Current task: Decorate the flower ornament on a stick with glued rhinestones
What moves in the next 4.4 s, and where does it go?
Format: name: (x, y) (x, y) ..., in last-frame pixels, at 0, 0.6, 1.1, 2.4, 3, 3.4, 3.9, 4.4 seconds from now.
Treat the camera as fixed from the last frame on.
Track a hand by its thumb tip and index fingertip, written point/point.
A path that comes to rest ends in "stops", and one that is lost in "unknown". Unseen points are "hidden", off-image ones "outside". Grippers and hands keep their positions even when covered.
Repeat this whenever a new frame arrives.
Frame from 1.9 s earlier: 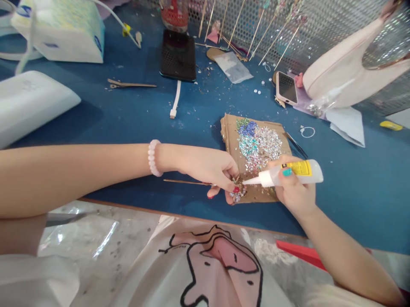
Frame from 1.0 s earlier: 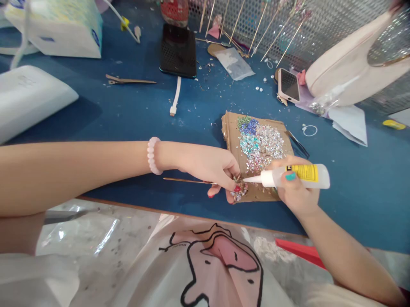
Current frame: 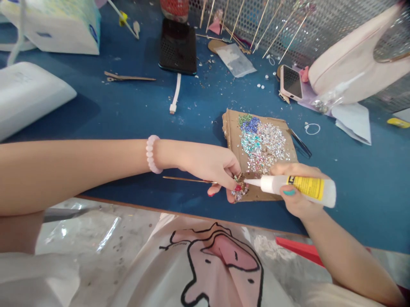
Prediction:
white glue bottle with yellow label: (297, 187) (297, 184) hidden (344, 158) (356, 129) (353, 129) (331, 136) (322, 138)

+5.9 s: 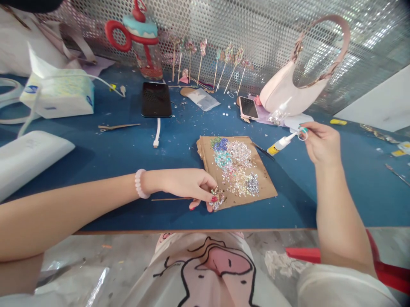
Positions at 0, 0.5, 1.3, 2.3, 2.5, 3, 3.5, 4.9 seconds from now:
dark metal tweezers: (260, 148) (260, 148) (260, 148) (260, 148) (260, 148) (260, 148) (262, 150) (248, 193)
small white loop band: (302, 134) (299, 137) (298, 138) stops
right hand: (303, 126)/(300, 121) (299, 129)/(296, 124) (298, 133)/(296, 129) (296, 134)/(294, 133) (298, 135)/(292, 134) (301, 134)/(294, 129) (263, 153)/(265, 156) (242, 197)/(239, 197)

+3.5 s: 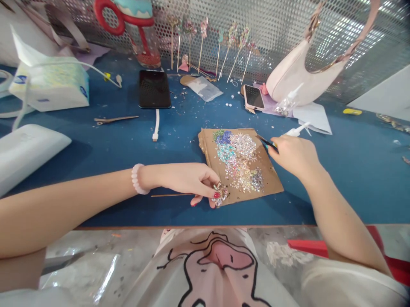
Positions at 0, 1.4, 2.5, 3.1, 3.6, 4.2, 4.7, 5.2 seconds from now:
dark metal tweezers: (268, 143) (253, 189) (258, 174) (259, 176) (256, 181) stops
left hand: (222, 198)/(216, 206) (220, 201)/(214, 209) (215, 197)/(219, 204) (216, 196)/(221, 202) (216, 194)/(219, 203) (214, 194)/(217, 205) stops
right hand: (269, 146)/(271, 149) (246, 193)/(244, 193) (249, 179)/(247, 180) (246, 178)/(243, 182) (245, 182)/(241, 186) stops

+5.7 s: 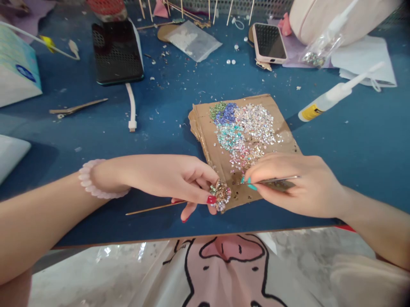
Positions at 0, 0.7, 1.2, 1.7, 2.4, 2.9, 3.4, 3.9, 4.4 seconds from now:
dark metal tweezers: (272, 180) (270, 182) (271, 177) (268, 178) (266, 172) (272, 167) stops
right hand: (256, 180)/(251, 187) (253, 181)/(249, 189) (254, 179)/(250, 182) (252, 180)/(248, 184) (257, 177)/(250, 181) (260, 176)/(252, 178) stops

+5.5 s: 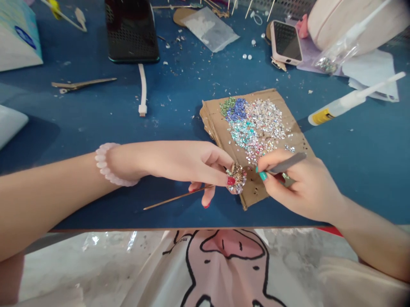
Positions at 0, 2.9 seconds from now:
flower ornament on a gold stick: (234, 178) (178, 167)
dark metal tweezers: (282, 166) (280, 185)
cardboard sheet with rhinestones: (257, 144) (275, 132)
left hand: (236, 186)/(232, 197) (194, 140)/(213, 138)
right hand: (270, 174)/(262, 176) (278, 198)/(270, 204)

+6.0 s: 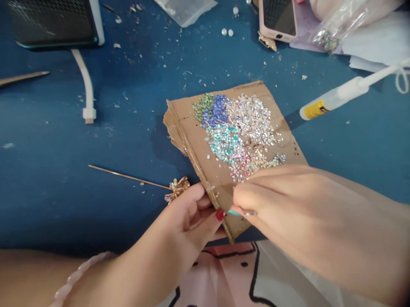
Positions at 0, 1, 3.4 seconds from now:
dark metal tweezers: (245, 211) (281, 235) (335, 209)
cardboard sheet with rhinestones: (238, 153) (246, 158) (269, 148)
left hand: (246, 226)/(253, 184) (248, 210)/(249, 186) (232, 256)/(248, 234)
right hand: (255, 207)/(263, 237) (260, 218)/(256, 229) (286, 219)/(290, 209)

